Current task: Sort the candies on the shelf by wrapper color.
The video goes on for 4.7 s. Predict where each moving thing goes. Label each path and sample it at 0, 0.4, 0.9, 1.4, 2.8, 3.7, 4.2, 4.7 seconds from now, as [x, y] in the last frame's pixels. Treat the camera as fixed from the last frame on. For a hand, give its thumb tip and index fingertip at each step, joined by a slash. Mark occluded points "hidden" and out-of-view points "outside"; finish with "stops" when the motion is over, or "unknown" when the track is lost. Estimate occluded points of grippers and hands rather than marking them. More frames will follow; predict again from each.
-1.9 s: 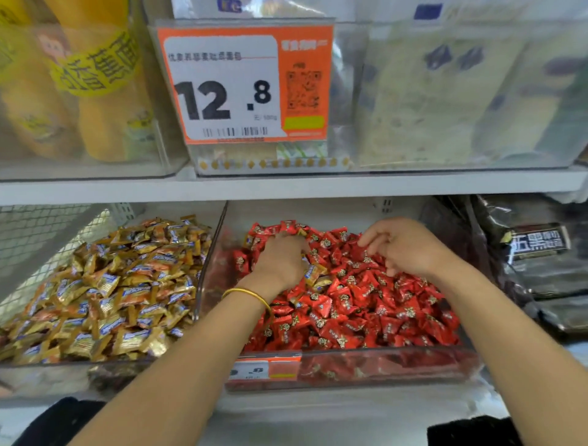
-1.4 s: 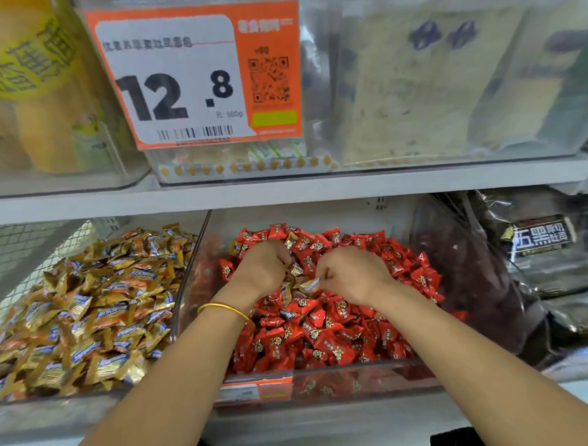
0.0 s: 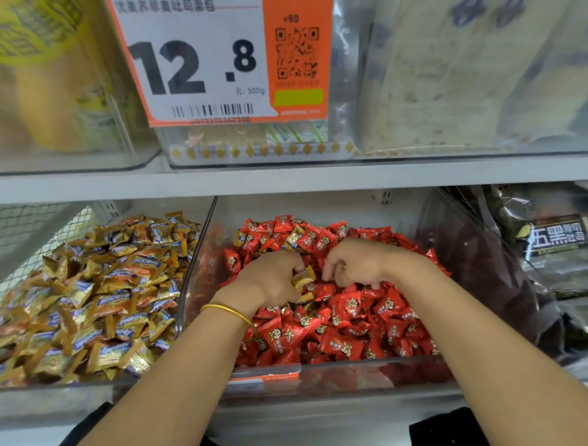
bunch of gold-wrapped candies: [302, 279] [286, 244] [265, 226] [265, 236] hidden [210, 235] [162, 244] hidden
bunch of gold-wrapped candies: hidden hidden hidden [303, 262] [348, 257] [315, 256] [297, 256] hidden
left hand: [301, 292]/[302, 272] [300, 254]/[285, 242] [282, 221]/[282, 237] [266, 229]/[270, 220] [282, 247]/[289, 251] [192, 227]/[191, 229] [147, 236]/[145, 232] [24, 200]/[66, 187]
right hand: [341, 277]/[321, 276] [318, 246]/[307, 243] [315, 256]/[318, 247] [293, 274]/[301, 270] [336, 253]/[346, 247] [284, 274]/[283, 273] [278, 250]/[280, 250] [97, 199]/[134, 203]

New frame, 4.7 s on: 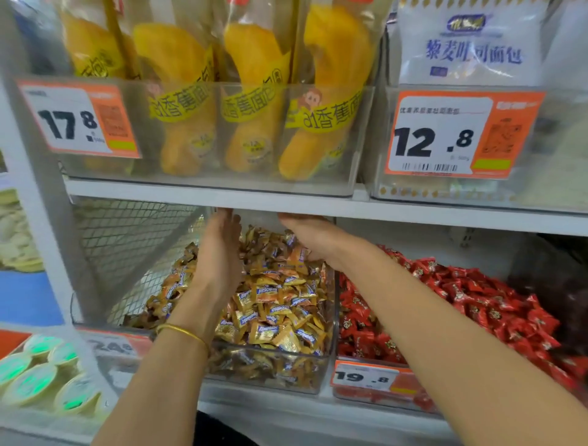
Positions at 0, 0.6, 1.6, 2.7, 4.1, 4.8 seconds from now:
bunch of gold-wrapped candies: hidden hidden hidden hidden [406, 282] [439, 267]
left hand: [231, 207]/[243, 200] [299, 275]/[290, 247] [354, 243]/[366, 229] [394, 262]/[394, 248] [382, 278]/[382, 276] [404, 298]/[408, 275]
right hand: [274, 212]/[281, 218] [371, 243]/[356, 230] [355, 261]/[350, 246] [431, 271]/[433, 269] [402, 287]/[394, 274] [435, 247]/[423, 251]

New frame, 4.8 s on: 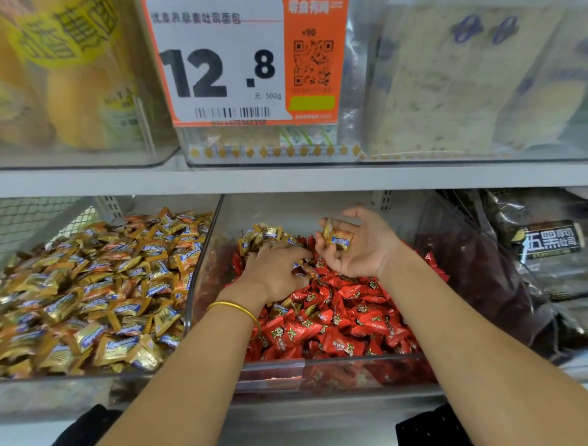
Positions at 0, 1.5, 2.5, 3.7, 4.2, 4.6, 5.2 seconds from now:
bunch of gold-wrapped candies: [268, 241] [258, 230] [256, 241] [166, 234] hidden hidden hidden
bunch of gold-wrapped candies: [336, 237] [327, 239] hidden [249, 223] hidden hidden hidden
left hand: [308, 275]/[314, 248] [264, 227]/[263, 216] [254, 240]/[252, 231] [156, 228]/[165, 220] [8, 191]/[74, 197] [177, 217]/[188, 200] [230, 212]/[236, 190]
right hand: [331, 215]/[319, 222] [320, 235]/[312, 226] [240, 232]/[237, 240] [247, 205]/[247, 218] [143, 202]/[160, 208] [251, 216]/[227, 219] [270, 261]/[275, 252]

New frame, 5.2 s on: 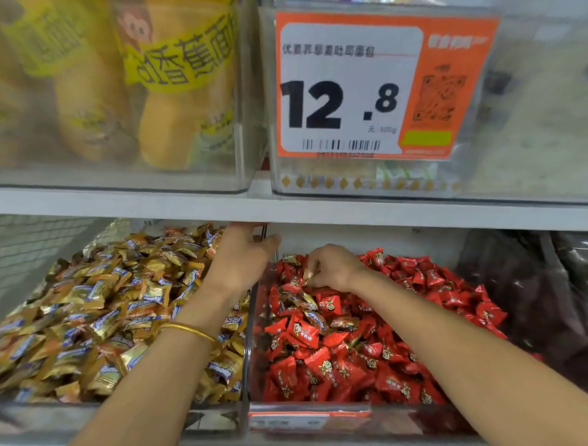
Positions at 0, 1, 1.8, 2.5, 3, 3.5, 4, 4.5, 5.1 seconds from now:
bunch of gold-wrapped candies: hidden hidden [306, 252] [366, 282] [343, 286] [343, 295] [325, 275] [321, 287] [314, 277]
left hand: [279, 233]/[285, 210] [285, 241]/[295, 223] [284, 254]/[297, 241] [343, 258]/[371, 269] [348, 278]/[349, 263] [351, 281]/[356, 272] [333, 268]/[335, 258] [328, 265]/[330, 264] [319, 262]/[322, 260]
right hand: [306, 281]/[310, 272] [300, 251]/[298, 253] [299, 256]/[302, 251] [363, 255]/[357, 266] [419, 410]/[396, 374] [421, 383]/[407, 358] [373, 293]/[357, 283] [348, 281]/[349, 264] [369, 305]/[348, 305]

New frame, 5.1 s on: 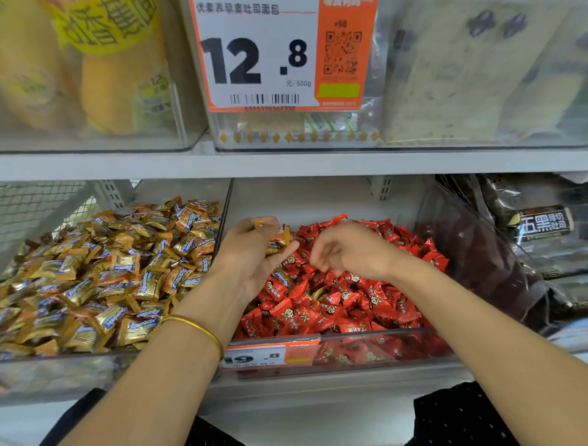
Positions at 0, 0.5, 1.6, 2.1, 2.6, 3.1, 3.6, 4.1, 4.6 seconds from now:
bunch of gold-wrapped candies: [276, 237] [276, 239] [278, 239] [288, 247] [165, 220] hidden hidden hidden hidden
bunch of gold-wrapped candies: hidden [322, 248] [308, 277] [329, 245] [214, 219] hidden hidden hidden hidden
bunch of gold-wrapped candies: hidden hidden hidden hidden hidden hidden [281, 237] [265, 252] [289, 239]
left hand: [280, 224]/[282, 221] [280, 226]/[282, 222] [282, 226]/[284, 222] [293, 236]/[300, 233] [175, 227]/[183, 209] [179, 226]/[199, 190] [234, 217]/[247, 198] stops
right hand: [329, 261]/[309, 262] [325, 249]/[334, 253] [316, 284]/[315, 275] [332, 249]/[344, 243] [213, 227]/[217, 214] [277, 225]/[260, 207] [278, 240]/[280, 240] [251, 271]/[249, 242] [275, 240]/[271, 231]

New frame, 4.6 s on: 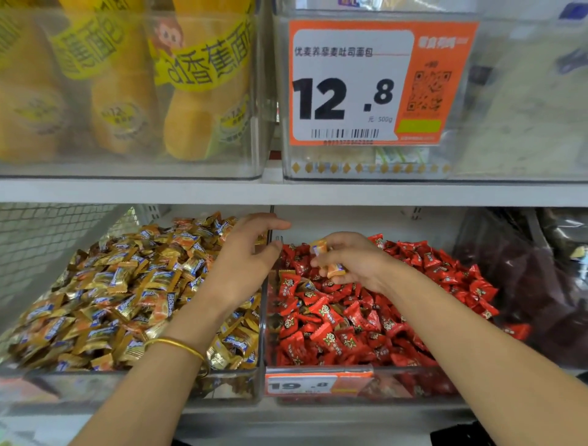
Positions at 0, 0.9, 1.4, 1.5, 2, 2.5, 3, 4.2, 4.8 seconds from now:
bunch of gold-wrapped candies: [327, 259] [306, 270] [357, 267] [367, 271] [384, 269] [391, 271] [360, 261] hidden hidden
gold-wrapped candy: hidden hidden hidden hidden hidden hidden hidden [298, 291] [305, 276]
left hand: [279, 237]/[296, 221] [278, 238]/[296, 222] [323, 241]/[342, 233] [307, 258]/[313, 257] [302, 285]/[297, 277] [323, 256]/[325, 260] [309, 257]/[322, 256] [281, 239]/[299, 223] [278, 245]/[299, 232]
right hand: [314, 260]/[309, 250] [297, 281]/[288, 273] [350, 256]/[344, 249] [362, 260]/[356, 253] [380, 257]/[372, 251] [384, 258]/[378, 252] [357, 246]/[345, 236] [286, 301]/[291, 283] [294, 267]/[294, 270]

